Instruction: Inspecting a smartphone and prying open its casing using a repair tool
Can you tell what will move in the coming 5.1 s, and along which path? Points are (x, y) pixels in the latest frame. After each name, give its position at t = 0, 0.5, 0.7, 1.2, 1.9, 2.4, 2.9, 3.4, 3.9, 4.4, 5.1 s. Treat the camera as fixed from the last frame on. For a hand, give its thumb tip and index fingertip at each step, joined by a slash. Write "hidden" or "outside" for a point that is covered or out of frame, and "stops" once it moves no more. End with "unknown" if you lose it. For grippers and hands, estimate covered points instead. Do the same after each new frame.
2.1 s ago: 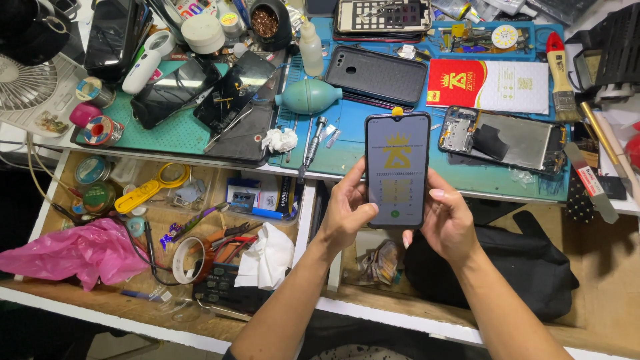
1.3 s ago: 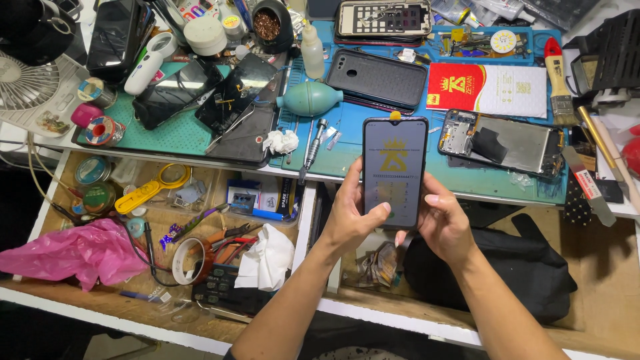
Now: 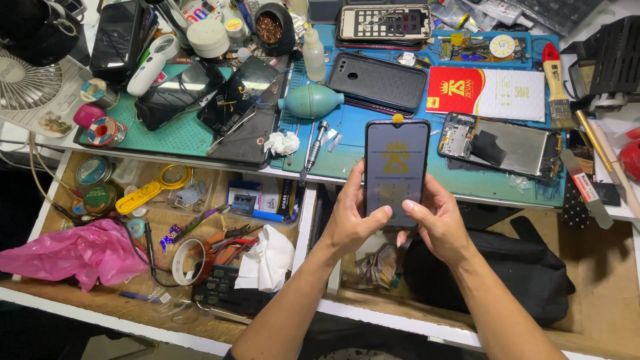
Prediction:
left hand: (391, 207)/(381, 149) (391, 209)/(382, 151) (392, 204)/(384, 150) (391, 206)/(384, 153) (389, 196)/(379, 160) (386, 194)/(380, 158) (383, 194)/(382, 153) (383, 195)/(382, 155) (384, 196)/(381, 156) (384, 194)/(381, 155) (380, 201)/(381, 154)
right hand: (401, 201)/(398, 174) (404, 194)/(400, 176) (404, 195)/(399, 176) (404, 196)/(399, 175) (407, 207)/(392, 176) (409, 207)/(393, 174) (417, 205)/(397, 175) stops

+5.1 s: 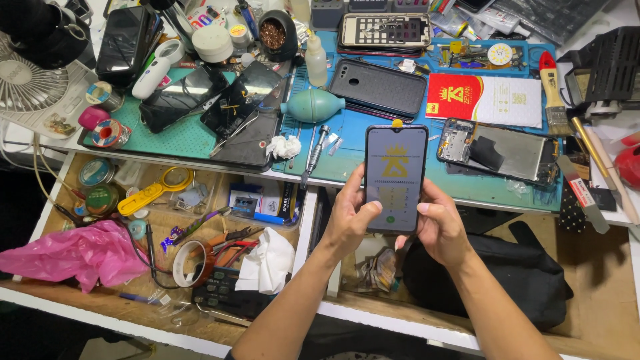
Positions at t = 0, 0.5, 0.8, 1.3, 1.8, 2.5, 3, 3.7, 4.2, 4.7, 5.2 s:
right hand: (417, 207)/(397, 175) (419, 207)/(397, 176) (420, 206)/(399, 173) (419, 206)/(398, 175) (420, 205)/(398, 175) (417, 206)/(398, 178) (414, 205)/(399, 178) (415, 205)/(398, 178) (424, 207)/(401, 177) (418, 207)/(400, 176) (422, 189)/(408, 178)

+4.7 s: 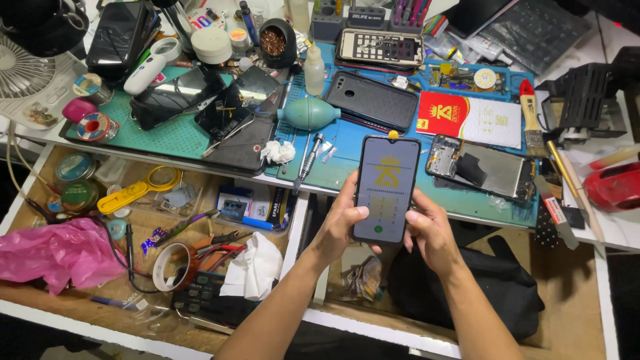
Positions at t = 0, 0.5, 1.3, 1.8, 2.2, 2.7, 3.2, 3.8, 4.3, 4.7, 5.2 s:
black smartphone with gold-logo screen film: (386, 190) (393, 196) (392, 195) (378, 185) (372, 181) (372, 183) (381, 182) (382, 184) (383, 186) (413, 216) (409, 205)
left hand: (365, 211)/(375, 165) (372, 217)/(381, 171) (374, 218)/(384, 171) (366, 218)/(365, 161) (353, 210)/(349, 152) (359, 216)/(340, 150) (375, 237)/(344, 150) (367, 234)/(346, 154) (367, 235)/(351, 153) (384, 250)/(405, 182) (387, 241)/(395, 164)
right hand: (410, 216)/(393, 185) (413, 199)/(400, 188) (417, 197)/(398, 189) (404, 210)/(399, 172) (401, 218)/(402, 171) (406, 220)/(403, 172) (417, 222)/(412, 173) (419, 225)/(417, 176) (421, 223)/(420, 176) (471, 192)/(445, 173) (430, 205)/(431, 169)

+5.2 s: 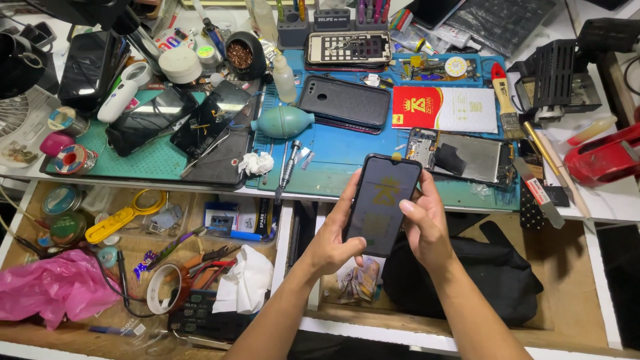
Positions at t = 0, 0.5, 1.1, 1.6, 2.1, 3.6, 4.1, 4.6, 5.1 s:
black smartphone with gold-logo screen film: (383, 204) (351, 185) (350, 189) (347, 192) (362, 194) (381, 201) (387, 196) (379, 194) (381, 190)
left hand: (362, 243)/(363, 165) (346, 230)/(322, 159) (348, 230)/(319, 163) (344, 229)/(311, 162) (369, 222)/(331, 165) (375, 222)/(352, 175) (390, 247)/(373, 183) (381, 239)/(375, 181) (379, 236)/(374, 182)
right hand: (404, 202)/(404, 165) (370, 228)/(380, 168) (365, 237)/(382, 173) (373, 240)/(388, 171) (366, 221)/(360, 187) (384, 198)/(360, 189) (395, 208)/(375, 176) (385, 214)/(374, 176) (379, 215)/(386, 166)

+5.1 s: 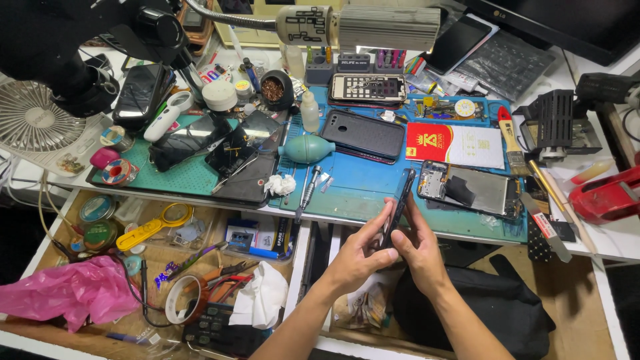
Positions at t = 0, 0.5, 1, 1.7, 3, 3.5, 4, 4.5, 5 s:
black smartphone with gold-logo screen film: (397, 211) (401, 213) (405, 214) (403, 214) (400, 224) (394, 233) stops
left hand: (395, 252)/(391, 203) (398, 255)/(399, 208) (387, 258)/(400, 219) (398, 253)/(396, 213) (393, 247)/(389, 212) (374, 226)/(377, 218) (365, 221)/(372, 219) (372, 222)/(377, 213) (372, 224)/(379, 222)
right hand: (395, 233)/(402, 191) (403, 225)/(400, 193) (408, 222)/(401, 195) (393, 228)/(405, 191) (403, 219)/(420, 187) (395, 228)/(405, 193) stops

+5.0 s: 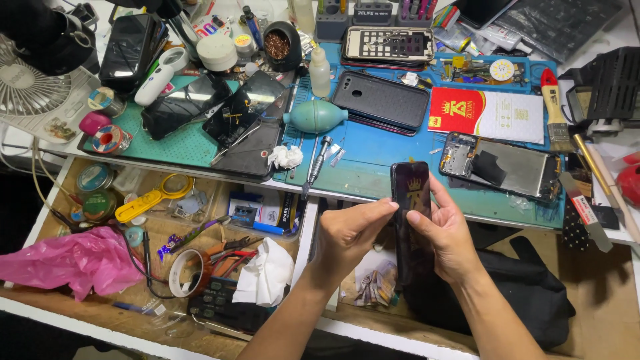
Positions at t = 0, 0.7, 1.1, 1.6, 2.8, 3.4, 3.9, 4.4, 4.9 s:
left hand: (390, 211)/(399, 209) (393, 213)/(403, 209) (393, 213)/(400, 208) (388, 219)/(393, 211) (390, 212)/(396, 203) (379, 208)/(383, 204) (376, 208)/(379, 208) (379, 209)/(381, 208) (385, 209)/(389, 208)
right hand: (410, 214)/(422, 171) (410, 215)/(420, 174) (410, 214)/(422, 173) (406, 221)/(416, 174) (415, 211)/(443, 166) (402, 218)/(453, 176) (401, 221)/(452, 177) (408, 217)/(446, 174) (410, 213)/(427, 174)

